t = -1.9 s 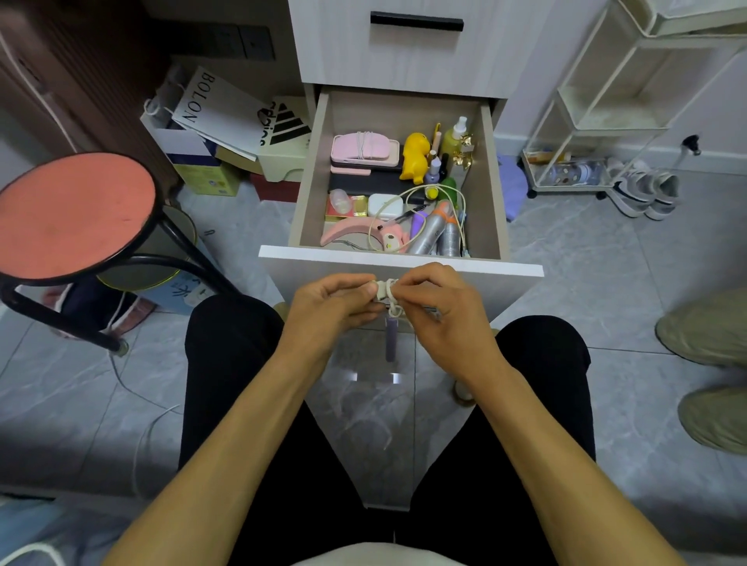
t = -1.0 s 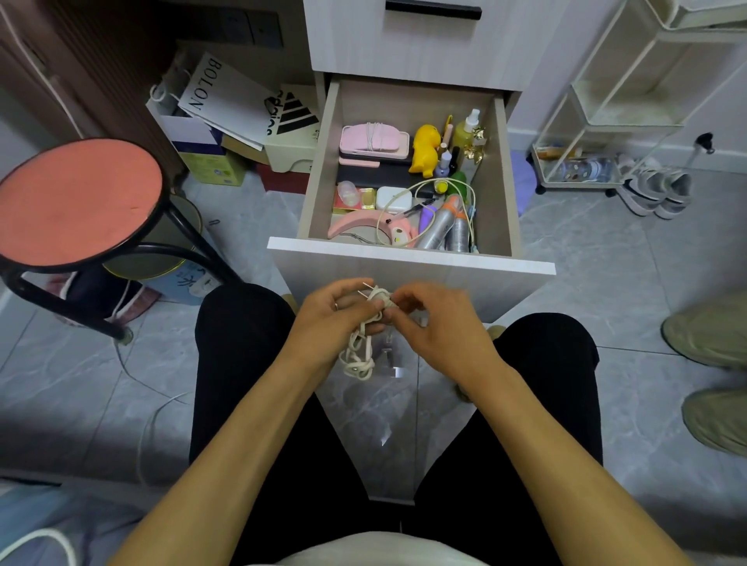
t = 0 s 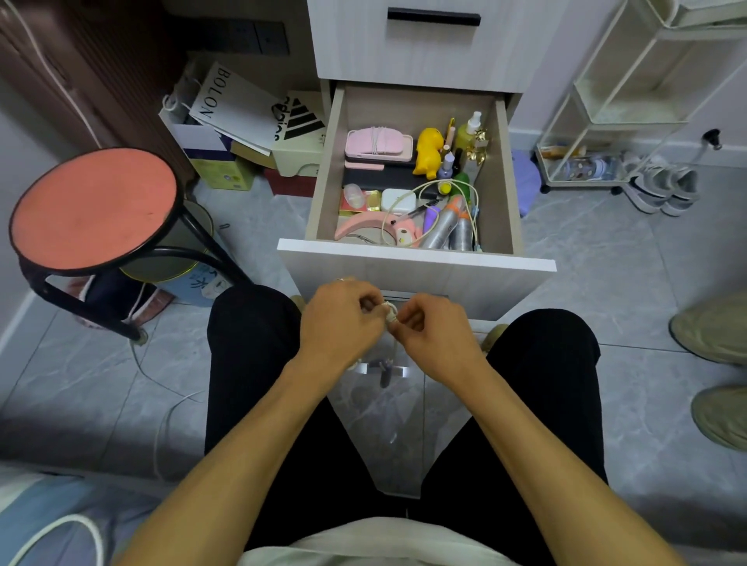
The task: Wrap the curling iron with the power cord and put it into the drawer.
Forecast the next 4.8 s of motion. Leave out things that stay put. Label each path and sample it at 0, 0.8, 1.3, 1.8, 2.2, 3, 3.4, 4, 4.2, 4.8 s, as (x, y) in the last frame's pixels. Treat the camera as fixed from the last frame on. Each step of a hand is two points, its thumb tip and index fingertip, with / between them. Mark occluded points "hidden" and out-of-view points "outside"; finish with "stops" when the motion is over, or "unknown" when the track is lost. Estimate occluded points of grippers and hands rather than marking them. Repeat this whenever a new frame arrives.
purple curling iron with white power cord: (389, 322) (377, 331) (380, 334) (382, 331) (387, 311) (369, 330) (368, 315) (394, 301) (400, 289) (391, 305)
left hand: (389, 304)/(385, 307) (379, 303)/(383, 309) (387, 301)/(388, 308) (379, 302)/(387, 305) (383, 287)/(385, 290) (381, 318)/(380, 308) (379, 299)/(375, 290) (386, 292)/(377, 292) (391, 285)/(388, 293) (400, 279)/(389, 281)
right hand: (387, 318)/(401, 324) (400, 320)/(400, 316) (395, 319)/(406, 322) (418, 302)/(425, 306) (442, 272)/(434, 288) (406, 307)/(419, 302) (388, 300)/(386, 311) (396, 295)/(400, 311) (408, 286)/(418, 301) (404, 275)/(408, 284)

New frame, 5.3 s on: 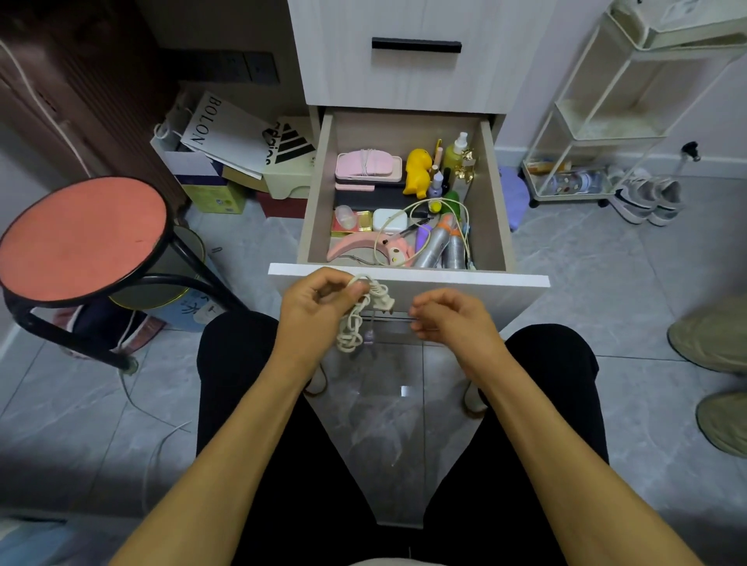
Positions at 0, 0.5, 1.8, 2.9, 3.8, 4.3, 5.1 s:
purple curling iron with white power cord: (362, 314) (364, 323) (375, 330) (388, 336) (380, 347) (385, 334) (395, 347)
left hand: (361, 286)/(360, 287) (369, 302)/(371, 304) (381, 316)/(377, 335) (391, 331)/(372, 337) (383, 322)/(378, 317) (382, 316)/(381, 313) (383, 317)/(392, 320)
right hand: (420, 311)/(413, 308) (384, 304)/(388, 313) (384, 316)/(384, 322) (402, 325)/(401, 322) (392, 333)/(391, 320) (398, 325)/(394, 327) (409, 338)/(412, 334)

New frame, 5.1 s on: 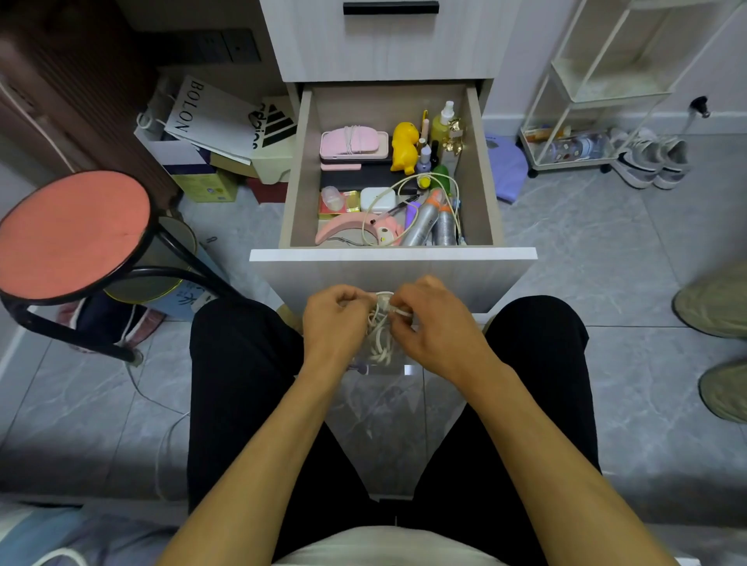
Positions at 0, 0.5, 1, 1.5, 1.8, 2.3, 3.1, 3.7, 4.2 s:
purple curling iron with white power cord: (379, 328) (390, 326) (394, 339) (397, 329) (394, 327) (371, 313) (386, 322) (392, 319) (382, 310)
left hand: (367, 299)/(376, 301) (375, 302)/(383, 303) (393, 303)/(387, 315) (383, 302)/(389, 310) (371, 298)/(377, 307) (352, 284)/(352, 293) (366, 309)/(373, 299) (361, 294)/(370, 290) (372, 294)/(359, 287)
right hand: (393, 319)/(397, 314) (403, 318)/(402, 310) (407, 332)/(404, 331) (410, 321)/(405, 317) (412, 304)/(411, 298) (370, 324)/(375, 319) (385, 298)/(392, 304) (381, 300)/(373, 304) (378, 299)/(371, 300)

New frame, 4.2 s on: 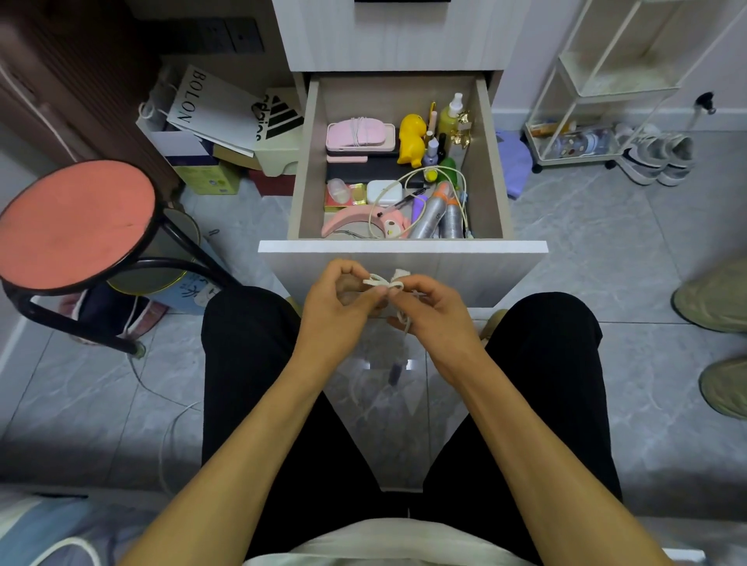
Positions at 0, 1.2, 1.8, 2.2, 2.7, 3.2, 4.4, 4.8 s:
purple curling iron with white power cord: (393, 301) (388, 299) (396, 315) (387, 307) (388, 313) (387, 311) (390, 322) (389, 308)
left hand: (384, 285)/(371, 278) (379, 292)/(375, 302) (392, 298)/(391, 289) (375, 276)/(376, 279) (365, 277)/(375, 271) (362, 295)/(365, 284) (372, 303)/(381, 299) (377, 295)/(355, 286)
right hand: (389, 290)/(383, 292) (391, 304)/(391, 304) (399, 302)/(400, 317) (397, 297)/(394, 306) (395, 300)/(394, 314) (397, 304)/(395, 314) (390, 306)/(393, 310) (395, 294)/(398, 301)

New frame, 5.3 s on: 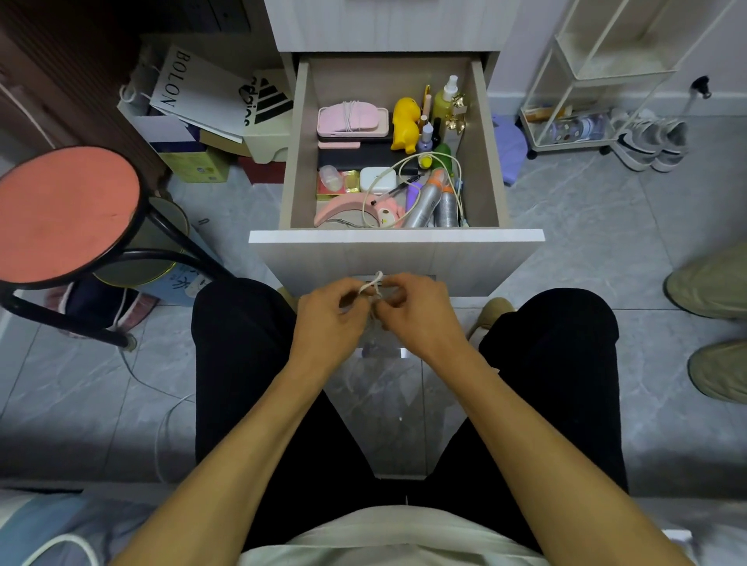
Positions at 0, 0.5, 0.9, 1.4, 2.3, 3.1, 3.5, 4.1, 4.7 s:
purple curling iron with white power cord: (376, 299) (366, 323) (371, 323) (367, 329) (370, 318) (374, 310) (361, 334) (383, 306) (368, 303)
left hand: (364, 295)/(379, 289) (360, 302)/(360, 295) (369, 306)/(370, 299) (361, 307)/(370, 314) (372, 294)/(372, 288) (363, 296)/(365, 301) (347, 286)/(357, 296) (388, 317)/(390, 308) (357, 307)/(361, 301)
right hand: (375, 299)/(377, 292) (370, 301)/(369, 295) (386, 307)/(377, 314) (379, 311)/(372, 310) (389, 289)/(376, 294) (384, 305)/(376, 318) (380, 302)/(373, 321) (407, 288)/(397, 298) (395, 291)/(392, 296)

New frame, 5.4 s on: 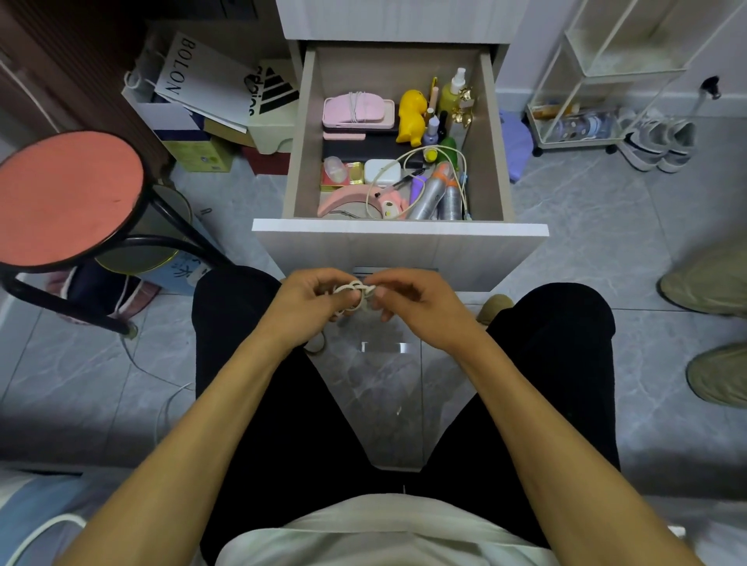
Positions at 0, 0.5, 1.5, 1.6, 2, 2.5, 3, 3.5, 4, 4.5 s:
purple curling iron with white power cord: (356, 296) (369, 291) (385, 308) (387, 309) (389, 305) (380, 304) (390, 324) (404, 313) (396, 299) (397, 301)
left hand: (358, 291)/(364, 286) (366, 276)/(370, 273) (387, 283)/(404, 274) (385, 276)/(401, 272) (369, 270)/(375, 262) (363, 253)/(373, 247) (385, 284)/(388, 297) (344, 274)/(353, 277) (384, 287)/(386, 283) (391, 295)/(395, 296)
right hand: (380, 288)/(367, 282) (385, 277)/(380, 290) (396, 281)/(398, 292) (397, 277)/(399, 289) (411, 275)/(413, 292) (397, 274)/(387, 286) (397, 289)/(400, 307) (433, 272)/(430, 298) (417, 291)/(420, 296) (413, 301)/(416, 307)

